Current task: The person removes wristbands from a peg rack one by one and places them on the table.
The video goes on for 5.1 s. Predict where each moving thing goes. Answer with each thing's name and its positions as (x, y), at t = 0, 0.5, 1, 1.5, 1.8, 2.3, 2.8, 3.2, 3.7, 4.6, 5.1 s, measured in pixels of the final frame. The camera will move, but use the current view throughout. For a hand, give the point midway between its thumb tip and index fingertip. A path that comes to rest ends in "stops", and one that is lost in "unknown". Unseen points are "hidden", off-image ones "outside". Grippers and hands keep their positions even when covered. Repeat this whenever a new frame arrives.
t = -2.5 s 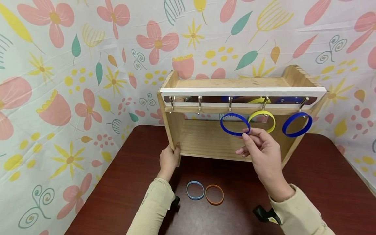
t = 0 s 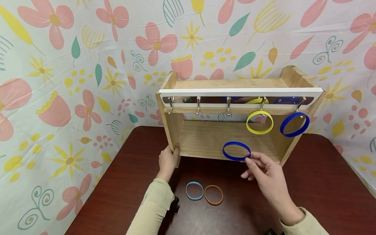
dark blue wristband: (237, 151) (239, 155) (243, 160) (244, 164) (243, 168) (240, 175) (237, 183) (235, 188) (233, 193) (234, 196) (234, 197)
right hand: (252, 158) (254, 162) (259, 166) (259, 170) (258, 174) (255, 179) (252, 186) (249, 191) (247, 196) (246, 199) (250, 196)

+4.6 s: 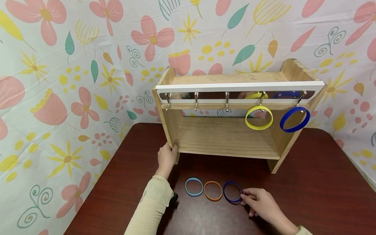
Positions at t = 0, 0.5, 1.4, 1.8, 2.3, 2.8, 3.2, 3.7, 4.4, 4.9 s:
right hand: (246, 195) (249, 191) (254, 181) (255, 178) (254, 173) (254, 171) (255, 166) (257, 156) (262, 144) (263, 138)

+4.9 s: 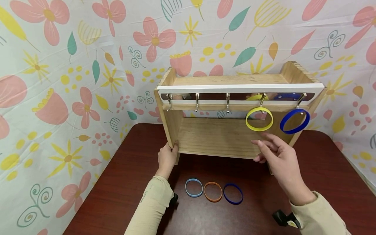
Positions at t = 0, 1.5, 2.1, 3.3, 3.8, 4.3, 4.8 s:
yellow wristband: (259, 119) (259, 121) (261, 122) (269, 135) (271, 142) (272, 148) (271, 155)
right hand: (264, 139) (266, 133) (270, 133) (280, 146) (282, 152) (283, 157) (284, 164)

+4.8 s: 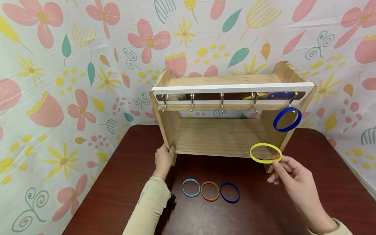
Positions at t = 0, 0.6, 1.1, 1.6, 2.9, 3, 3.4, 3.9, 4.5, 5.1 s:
yellow wristband: (266, 153) (263, 162) (261, 170) (259, 177) (250, 196) stops
right hand: (278, 162) (275, 169) (274, 176) (273, 182) (264, 197) (264, 196) (265, 195) (265, 193) (265, 176) (270, 164)

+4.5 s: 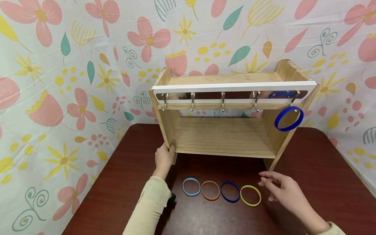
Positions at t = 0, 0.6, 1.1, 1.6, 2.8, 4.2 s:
right hand: (266, 176) (271, 163) (279, 147) (285, 136) (294, 134) (301, 134)

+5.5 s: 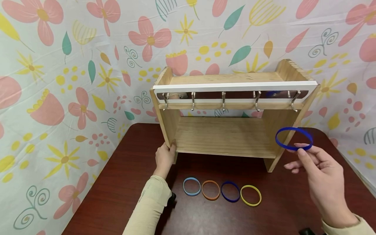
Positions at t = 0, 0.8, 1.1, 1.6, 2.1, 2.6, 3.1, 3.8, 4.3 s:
dark blue wristband: (294, 139) (292, 153) (291, 157) (287, 162) (283, 167) (279, 174) (276, 185) (273, 196) (273, 198)
right hand: (304, 149) (303, 162) (302, 166) (299, 170) (295, 176) (293, 181) (291, 191) (288, 198) (290, 197)

